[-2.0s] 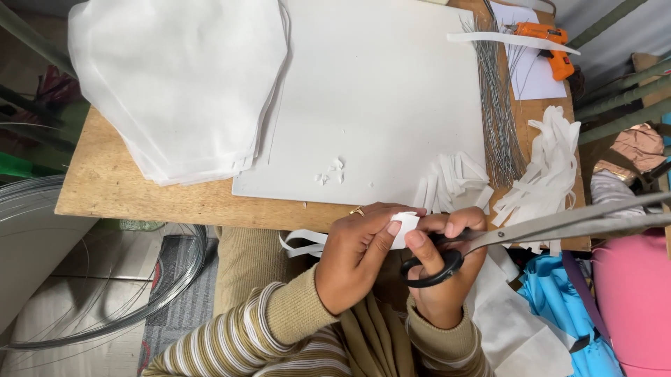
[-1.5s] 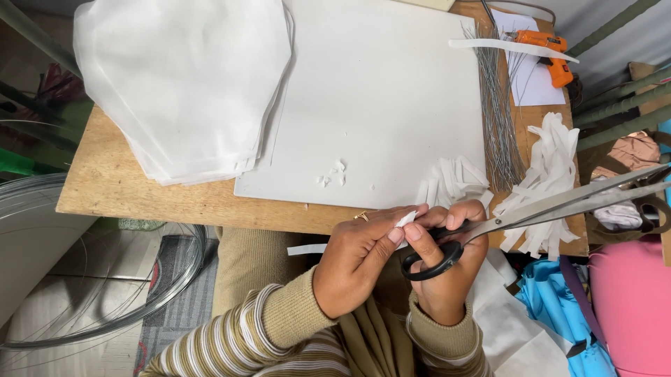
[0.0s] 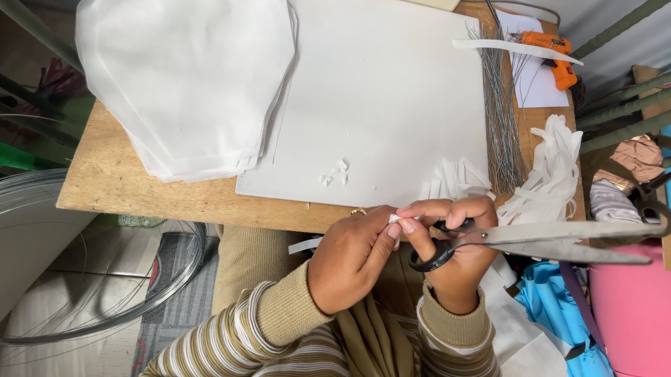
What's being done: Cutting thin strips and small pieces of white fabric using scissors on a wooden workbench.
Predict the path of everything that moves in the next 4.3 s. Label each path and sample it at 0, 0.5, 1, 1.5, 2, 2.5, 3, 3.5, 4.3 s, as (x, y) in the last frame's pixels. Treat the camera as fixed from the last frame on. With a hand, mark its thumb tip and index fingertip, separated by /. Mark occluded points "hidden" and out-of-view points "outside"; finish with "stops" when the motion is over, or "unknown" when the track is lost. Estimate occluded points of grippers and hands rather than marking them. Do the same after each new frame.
black-handled scissors: (489, 237) (454, 256) (492, 216) (484, 207) (414, 242) (394, 240) (393, 240) (395, 244) (398, 258)
bunch of white fabric strips: (395, 219) (391, 214) (392, 217) (396, 211) (369, 197) (381, 206) (383, 207) (383, 218) (388, 237)
left hand: (397, 224)/(404, 236) (388, 219)/(392, 232) (405, 218)/(409, 214) (396, 219)/(396, 218) (360, 200)/(371, 222) (375, 207)/(379, 237) (377, 208)/(376, 238) (374, 216)/(366, 243) (384, 234)/(367, 261)
right hand: (400, 215)/(450, 225) (391, 213)/(432, 230) (408, 208)/(456, 216) (404, 205)/(451, 213) (382, 290)/(387, 253) (372, 295)/(379, 270) (373, 287)/(381, 271) (385, 300)/(392, 283) (398, 320)/(396, 293)

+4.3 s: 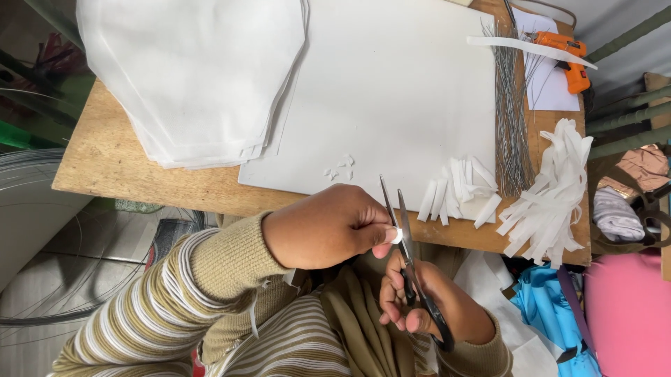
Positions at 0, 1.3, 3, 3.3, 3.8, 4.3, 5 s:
black-handled scissors: (406, 257) (446, 225) (660, 97) (610, 97) (451, 192) (471, 194) (445, 224)
bunch of white fabric strips: (396, 235) (369, 223) (598, 189) hidden hidden hidden hidden
white fabric strip: (427, 201) (427, 201) (427, 201) (427, 201) (426, 194) (424, 199) (388, 209)
left hand: (392, 232)/(374, 259) (363, 222)/(365, 246) (342, 280)/(336, 277) (339, 281)/(335, 278) (348, 276)/(339, 274) (381, 276)/(378, 279) (394, 226)/(387, 223)
right hand: (405, 320)/(401, 292) (397, 250)/(410, 238) (626, 138)/(656, 117) (617, 120)/(626, 115) (422, 217)/(450, 212) (427, 211)/(453, 209) (385, 235)/(423, 233)

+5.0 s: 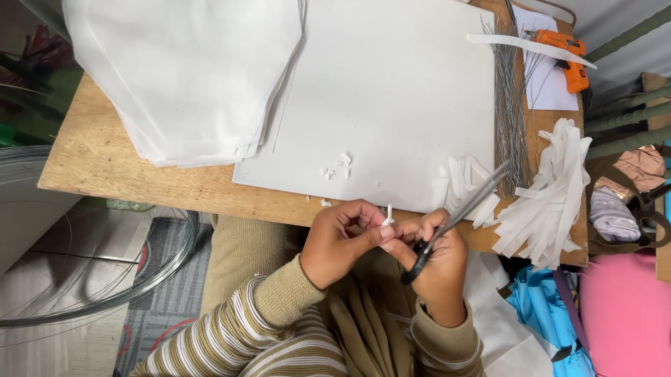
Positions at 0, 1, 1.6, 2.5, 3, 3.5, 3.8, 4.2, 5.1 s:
black-handled scissors: (445, 228) (567, 253) (612, 281) (413, 244) (464, 176) (493, 203) (474, 213) (484, 222) (477, 225)
white fabric strip: (389, 217) (416, 210) (456, 244) (360, 226) (376, 207) (390, 221) hidden hidden hidden
white fabric strip: hidden (439, 199) (439, 199) (439, 199) (438, 199) (421, 225) (402, 231) (400, 222) (404, 234)
left hand: (393, 230)/(386, 227) (328, 196)/(341, 191) (359, 256)/(348, 266) (349, 182)/(373, 189) (373, 211)/(389, 217) (401, 220)/(399, 210) (402, 220)/(403, 213) (402, 227)/(392, 223) (394, 216)/(387, 219)
right hand: (384, 239)/(422, 237) (511, 217)/(543, 237) (573, 242)/(599, 258) (359, 269)/(393, 258) (434, 190)/(461, 193) (427, 213)/(468, 215) (407, 219)/(451, 221) (408, 223)/(454, 227) (415, 231)/(446, 235)

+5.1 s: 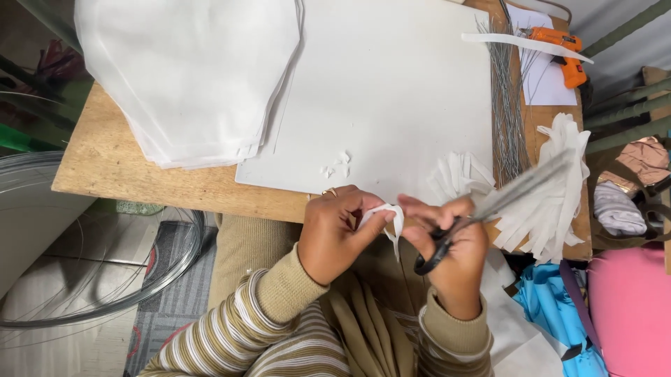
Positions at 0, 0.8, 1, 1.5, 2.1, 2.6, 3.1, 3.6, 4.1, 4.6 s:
black-handled scissors: (472, 218) (450, 258) (455, 219) (475, 223) (462, 233) (466, 226) (477, 252) (467, 235) (469, 198) (467, 224)
white fabric strip: (396, 224) (331, 226) (382, 252) (402, 233) (387, 227) (396, 220) (400, 231) (382, 242) (356, 217) hidden
white fabric strip: hidden hidden hidden hidden hidden hidden hidden (439, 188) (438, 191) (405, 209)
left hand: (390, 210)/(383, 214) (331, 187)/(327, 188) (386, 254)/(374, 261) (378, 284)/(396, 247) (388, 221)/(387, 215) (401, 239)/(394, 216) (395, 240)/(394, 231) (387, 238)/(396, 253) (365, 223)/(377, 230) (407, 228)/(400, 217)
right hand: (411, 225)/(442, 228) (414, 284)/(437, 276) (414, 250)/(427, 244) (417, 235)/(443, 233) (392, 236)/(428, 239) (398, 231)/(434, 236) (407, 231)/(449, 243) (398, 232)/(435, 238) (450, 206)/(468, 212) (402, 228)/(445, 229)

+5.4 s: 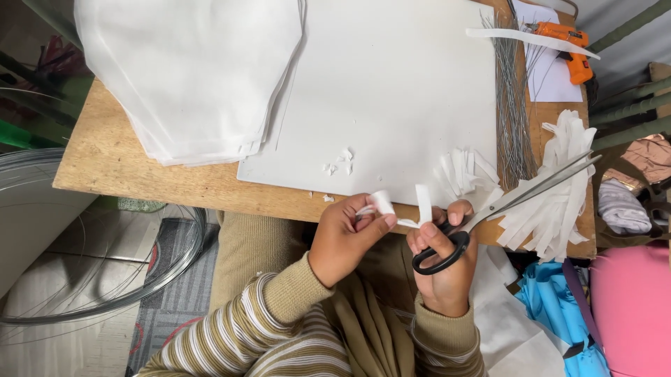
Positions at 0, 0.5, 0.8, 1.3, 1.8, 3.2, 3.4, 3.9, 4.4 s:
black-handled scissors: (489, 212) (492, 215) (481, 240) (533, 261) (493, 252) (424, 218) (424, 216) (432, 246) (479, 195)
white fabric strip: (423, 207) (406, 225) (401, 239) (422, 242) (422, 261) (386, 267) (385, 268) (329, 216) hidden
left hand: (390, 218)/(390, 215) (373, 200)/(374, 209) (389, 216)/(384, 223) (377, 214)/(374, 222) (383, 213)/(409, 210) (368, 205)/(407, 199) (382, 212)/(407, 200) (248, 157)/(260, 171) (390, 226)/(394, 256)
right hand: (425, 224)/(457, 224) (437, 221)/(462, 225) (410, 242)/(451, 242) (466, 252)/(501, 249) (408, 264)/(450, 259) (381, 236)/(411, 234) (379, 235)/(410, 232) (388, 273)/(415, 267) (448, 200)/(470, 206)

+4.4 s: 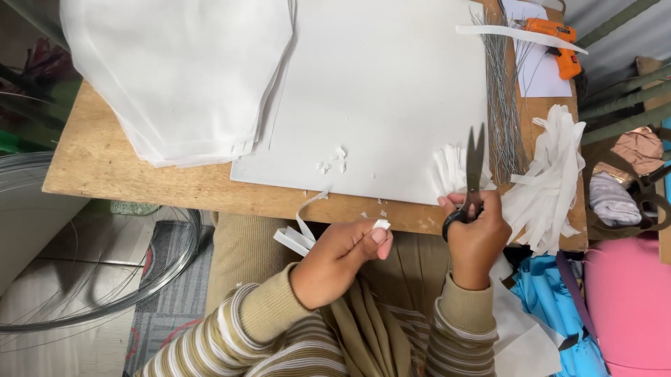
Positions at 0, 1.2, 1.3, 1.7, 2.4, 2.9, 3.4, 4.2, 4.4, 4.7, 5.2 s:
black-handled scissors: (473, 191) (476, 227) (506, 248) (487, 247) (487, 220) (452, 208) (442, 209) (458, 272) (497, 210) (490, 200) (523, 257)
white fabric strip: (442, 188) (411, 219) (393, 209) (399, 228) (403, 215) (375, 213) (368, 213) hidden hidden hidden hidden
white fabric strip: (484, 199) (484, 199) (484, 199) (484, 199) (484, 199) (484, 199) (484, 199) (484, 199) (484, 199) (478, 201) (438, 230)
left hand: (384, 223)/(389, 252) (383, 201)/(355, 222) (388, 213)/(366, 227) (379, 205)/(382, 203) (375, 196)/(388, 184) (393, 220)/(403, 194) (376, 199)/(401, 202) (296, 200)/(325, 225) (388, 269)/(389, 277) (394, 273)/(400, 293) (397, 220)/(409, 227)
right hand: (442, 197)/(464, 202) (431, 234)/(448, 236) (459, 234)/(472, 238) (404, 248)/(447, 248) (406, 225)/(446, 226) (385, 222)/(420, 224) (379, 222)/(413, 222) (422, 268)/(441, 273) (458, 225)/(481, 231) (475, 214)/(491, 216) (463, 250)/(489, 258)

